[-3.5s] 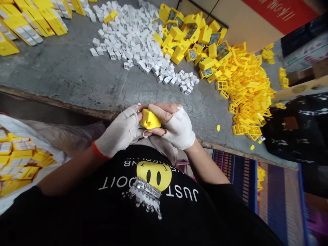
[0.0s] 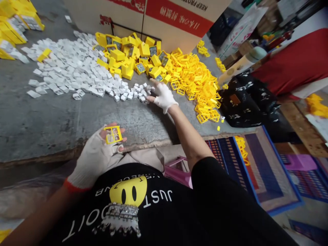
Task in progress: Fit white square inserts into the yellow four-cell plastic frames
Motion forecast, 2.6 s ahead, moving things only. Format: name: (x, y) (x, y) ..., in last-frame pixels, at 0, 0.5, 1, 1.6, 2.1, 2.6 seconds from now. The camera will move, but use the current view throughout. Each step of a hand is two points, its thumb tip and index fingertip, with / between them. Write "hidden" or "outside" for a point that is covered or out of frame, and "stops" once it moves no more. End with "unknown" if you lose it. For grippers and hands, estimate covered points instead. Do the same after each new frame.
yellow four-cell frame: (113, 135) (115, 139) (114, 138) (111, 147) (105, 145) (100, 144)
white square insert: hidden hidden hidden (115, 150) (107, 150) (98, 149)
left hand: (117, 130)/(115, 127) (114, 134)/(115, 130) (111, 134)/(115, 130) (109, 142)/(110, 137) unknown
right hand: (140, 103)/(142, 87) (146, 116)/(142, 105) (131, 103)/(129, 104) (111, 148)/(115, 151) (105, 122)/(108, 123) (112, 118)/(112, 116)

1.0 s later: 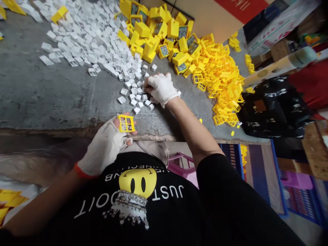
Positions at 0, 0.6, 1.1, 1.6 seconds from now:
yellow four-cell frame: (127, 123) (123, 132) (118, 129) (113, 126)
white square insert: hidden (127, 136) (119, 133) (110, 131)
left hand: (126, 118)/(128, 115) (123, 126)/(123, 121) unknown
right hand: (147, 89)/(144, 89) (124, 133)/(126, 136) (119, 104)/(120, 105) (127, 101)/(126, 99)

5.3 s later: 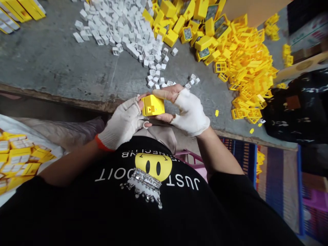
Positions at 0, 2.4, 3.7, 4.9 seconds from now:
yellow four-cell frame: hidden (219, 75) (161, 102) hidden
white square insert: hidden hidden (166, 98) (153, 101)
left hand: (147, 99)/(151, 96) (159, 101)/(159, 99) (160, 93)/(164, 95) unknown
right hand: (150, 116)/(146, 93) (215, 75)/(222, 82) (164, 100)/(164, 102) (154, 103)/(149, 102)

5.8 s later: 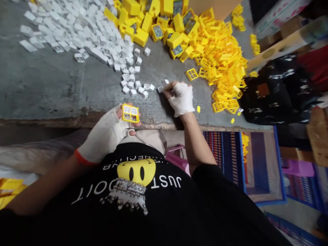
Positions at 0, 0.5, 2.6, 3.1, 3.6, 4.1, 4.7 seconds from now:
yellow four-cell frame: (131, 113) (117, 114) hidden (112, 109) (120, 111) (133, 112) (126, 116)
yellow plastic housing: hidden hidden hidden hidden (174, 97) (163, 100) (137, 114)
white square insert: (127, 109) (113, 110) hidden (106, 106) (115, 108) (128, 108) hidden
white square insert: (134, 111) (120, 111) hidden (115, 105) (123, 107) (136, 108) hidden
left hand: (128, 107)/(130, 108) (115, 109)/(117, 108) unknown
right hand: (164, 93)/(161, 93) (149, 100)/(148, 95) (120, 126)/(124, 126) (181, 62)/(186, 50) (169, 95)/(171, 89) (157, 109)/(157, 92) (129, 127)/(127, 105)

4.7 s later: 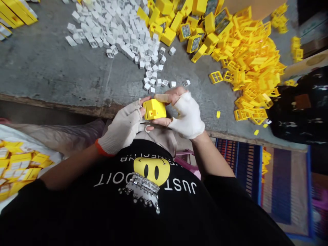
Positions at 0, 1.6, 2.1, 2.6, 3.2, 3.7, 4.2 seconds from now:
yellow four-cell frame: (216, 77) (216, 77) (206, 70) (152, 112) (155, 115) (148, 107) (152, 109)
white square insert: hidden hidden hidden hidden (151, 111) (144, 103) (149, 106)
white square insert: hidden hidden (179, 87) (179, 87) (179, 87) (173, 93) (159, 110)
right hand: (146, 121)/(146, 100) (123, 101)/(112, 96) (190, 79)/(197, 59) (183, 89)/(177, 77) (150, 117)/(145, 113) (170, 95)/(169, 94) (158, 114)/(155, 115)

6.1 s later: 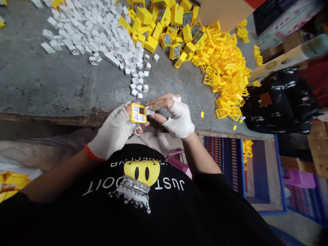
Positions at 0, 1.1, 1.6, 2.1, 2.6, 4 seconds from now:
yellow four-cell frame: (139, 113) (127, 111) (129, 113) (130, 115) (130, 119) hidden
yellow plastic housing: (175, 51) (164, 91) (166, 97) (142, 113) (140, 118) hidden
white square insert: (136, 109) (123, 107) hidden hidden hidden hidden
white square insert: (135, 117) (125, 114) hidden hidden hidden hidden
white square insert: (150, 110) (130, 107) hidden hidden hidden hidden
left hand: (138, 103)/(139, 105) (125, 105)/(124, 104) unknown
right hand: (148, 114)/(147, 110) (166, 94)/(165, 79) (163, 101)/(169, 94) (143, 125)/(134, 103) (140, 129)/(132, 108) unknown

